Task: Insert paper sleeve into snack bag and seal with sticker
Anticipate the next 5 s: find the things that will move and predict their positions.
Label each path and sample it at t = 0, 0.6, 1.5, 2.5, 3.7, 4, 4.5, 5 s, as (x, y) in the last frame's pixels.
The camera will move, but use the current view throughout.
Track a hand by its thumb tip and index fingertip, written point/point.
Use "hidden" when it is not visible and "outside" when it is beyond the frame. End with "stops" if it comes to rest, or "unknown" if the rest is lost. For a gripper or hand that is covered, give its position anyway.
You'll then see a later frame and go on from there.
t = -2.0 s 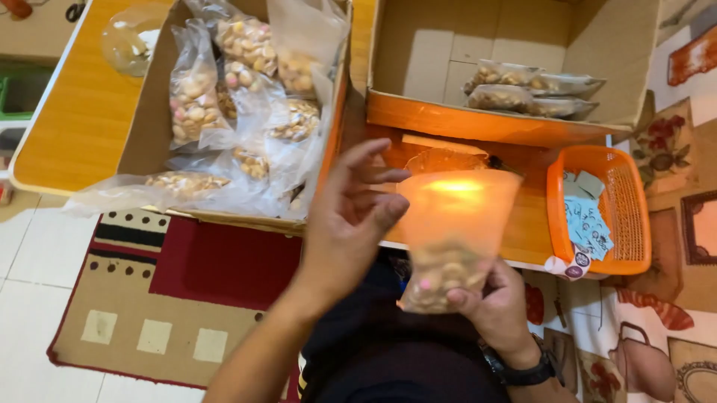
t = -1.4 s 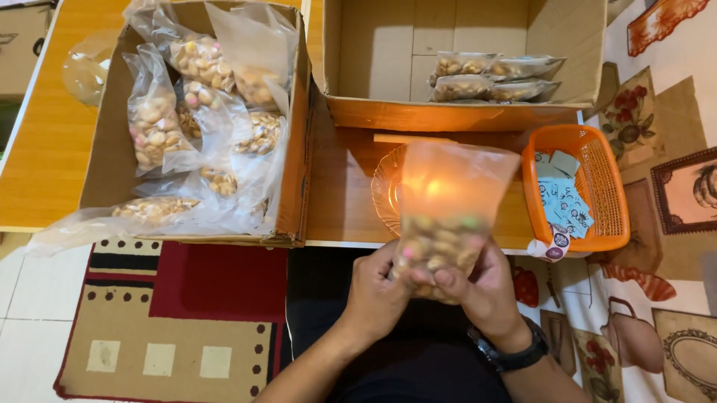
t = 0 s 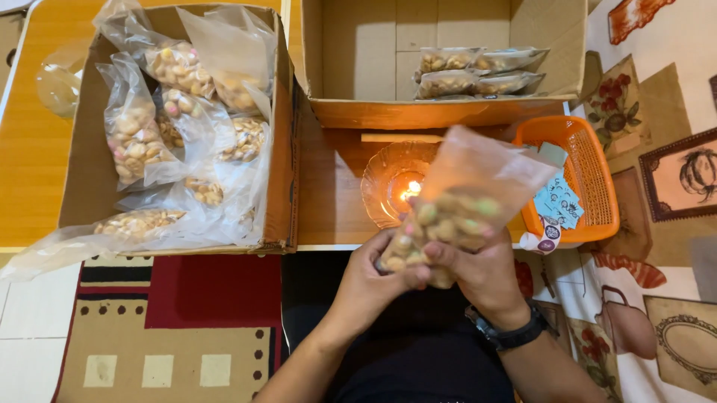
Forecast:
clear plastic bag of snacks: (462, 210) (386, 189) (356, 185) (368, 190) (351, 189) (349, 190) (368, 195) (400, 214)
left hand: (430, 273)/(420, 244) (419, 266)/(414, 233) (397, 227)/(376, 188) (415, 223)/(392, 190) (401, 220)/(370, 186) (400, 226)/(374, 187) (420, 269)/(401, 217) (422, 253)/(417, 252)
right hand: (424, 248)/(421, 208) (427, 257)/(428, 191) (405, 260)/(403, 270) (396, 276)/(389, 265) (415, 255)/(405, 265) (412, 255)/(397, 271) (410, 260)/(415, 276) (429, 257)/(437, 263)

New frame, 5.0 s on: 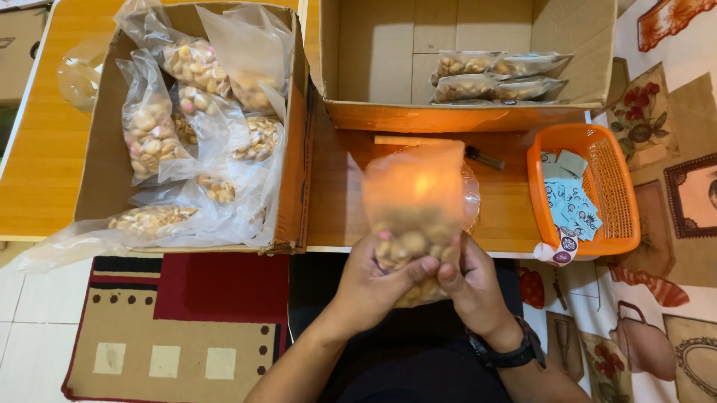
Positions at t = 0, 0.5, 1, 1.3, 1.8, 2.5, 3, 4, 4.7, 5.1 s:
clear plastic bag of snacks: (416, 222) (413, 224) (416, 258) (442, 237) (493, 217) (489, 215) (462, 235) (429, 257) (434, 283) (434, 261)
left hand: (438, 263)/(432, 261) (416, 252)/(414, 220) (381, 213)/(402, 188) (357, 224)/(361, 171) (425, 272)/(437, 264) (412, 282)/(418, 305) (431, 306)/(436, 256) (435, 311)/(430, 278) (443, 324)/(436, 300) (433, 314)/(427, 277)
right hand: (444, 267)/(451, 272) (426, 273)/(417, 240) (410, 291)/(404, 261) (429, 281)/(428, 268) (454, 250)/(454, 210) (463, 243)/(466, 215) (449, 252)/(446, 232) (492, 232)/(479, 207) (388, 237)/(452, 236) (499, 189)/(501, 189)

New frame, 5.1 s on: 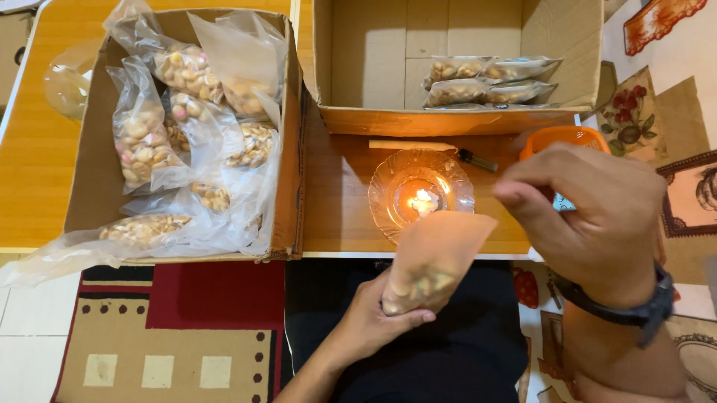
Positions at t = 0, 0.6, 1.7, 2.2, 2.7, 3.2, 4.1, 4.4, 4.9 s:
clear plastic bag of snacks: (432, 263) (427, 270) (477, 279) (512, 280) (519, 279) (513, 280) (496, 276) (499, 276) (475, 266)
small blue paper label: hidden hidden hidden hidden hidden hidden hidden (611, 191) (570, 212)
left hand: (433, 316)/(426, 279) (430, 305)/(421, 258) (468, 326)/(466, 284) (508, 319)/(504, 281) (519, 318)/(513, 286) (510, 320)/(505, 287) (492, 318)/(489, 284) (495, 316)/(492, 283) (471, 307)/(464, 276)
right hand: (500, 191)/(500, 191) (472, 255)/(475, 247) (590, 205)/(585, 196) (570, 217)/(587, 189) (592, 199)/(590, 191) (614, 204)/(609, 180) (599, 220)/(589, 197) (612, 196)/(610, 169) (598, 219)/(593, 208)

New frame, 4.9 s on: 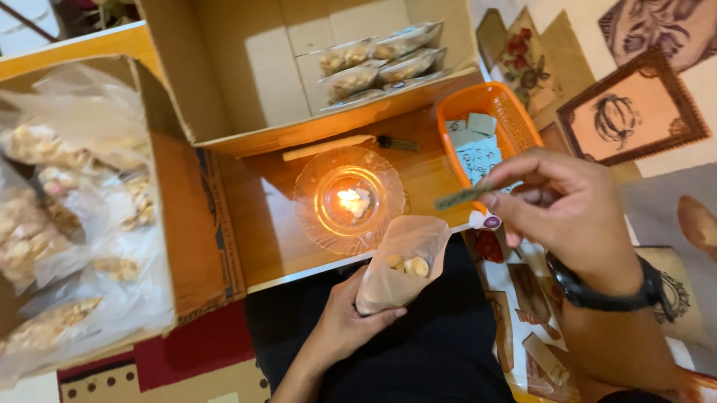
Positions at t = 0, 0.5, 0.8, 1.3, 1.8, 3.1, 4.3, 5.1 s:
clear plastic bag of snacks: (402, 265) (341, 288) (329, 289) (321, 270) (315, 283) (329, 276) (323, 310) (322, 311)
small blue paper label: (462, 197) (345, 286) (326, 311) (303, 306) (319, 308) (333, 328) hidden hidden
left hand: (405, 311)/(396, 278) (351, 323)/(341, 279) (347, 325)/(339, 295) (344, 317)/(335, 303) (307, 318)/(339, 293) (341, 335)/(341, 299) (272, 314)/(275, 309) (276, 320)/(270, 312)
right hand: (487, 199)/(482, 187) (351, 280)/(357, 290) (343, 275)/(358, 289) (330, 339)/(305, 287) (315, 305)/(309, 300) (356, 317)/(337, 261) (362, 282)/(363, 270) (369, 278)/(372, 271)

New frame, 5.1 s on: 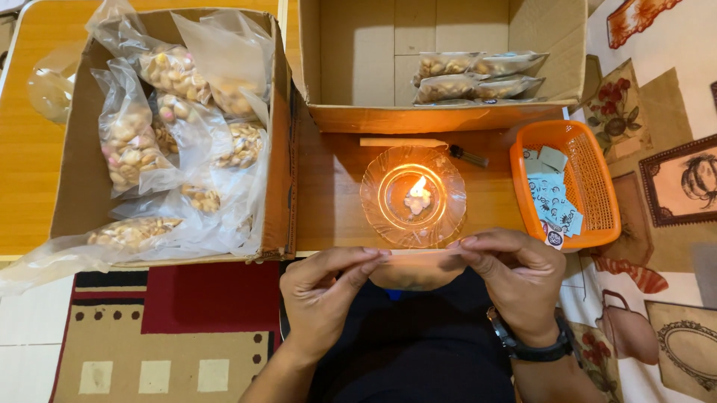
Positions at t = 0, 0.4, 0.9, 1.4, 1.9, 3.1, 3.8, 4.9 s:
clear plastic bag of snacks: (417, 269) (426, 274) (425, 263) (414, 259) (423, 266) (416, 259) (423, 256) (412, 267)
left hand: (378, 265)/(375, 255) (375, 272)/(383, 273) (387, 263)/(386, 256) (377, 265)/(376, 245) (413, 270)/(415, 255) (374, 249)/(379, 243) (368, 249)/(386, 251) (405, 268)/(408, 255)
right hand: (462, 252)/(467, 247) (486, 267)/(481, 265) (464, 261)/(472, 251) (464, 254)/(466, 242) (419, 268)/(427, 254) (468, 258)/(467, 246) (480, 249)/(471, 248) (412, 265)/(415, 257)

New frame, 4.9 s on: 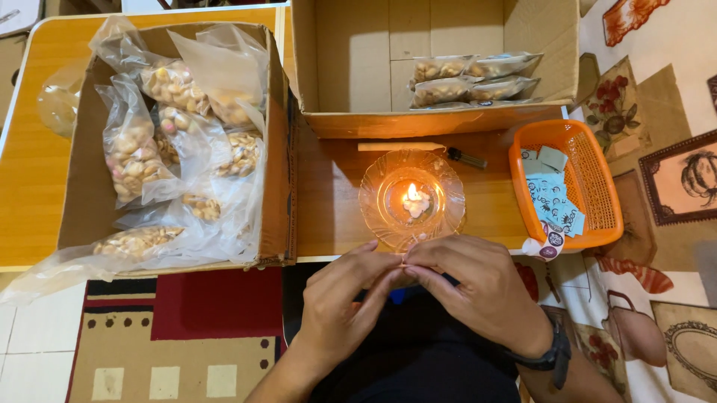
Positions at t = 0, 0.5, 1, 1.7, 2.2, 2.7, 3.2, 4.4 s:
clear plastic bag of snacks: (404, 272) (404, 278) (417, 270) (413, 270) (415, 261) (415, 268) (398, 270) (410, 276)
left hand: (397, 273)/(400, 260) (371, 260)/(373, 256) (365, 273)/(377, 274) (359, 267)/(373, 276) (379, 260)/(375, 247) (383, 265)/(387, 257) (391, 272)/(394, 264) (368, 273)/(375, 268)
right hand: (405, 270)/(407, 262) (450, 261)/(448, 254) (471, 262)/(468, 254) (468, 263)/(463, 269) (455, 257)/(464, 229) (424, 285)/(421, 248) (405, 276)/(407, 266) (465, 271)/(462, 267)

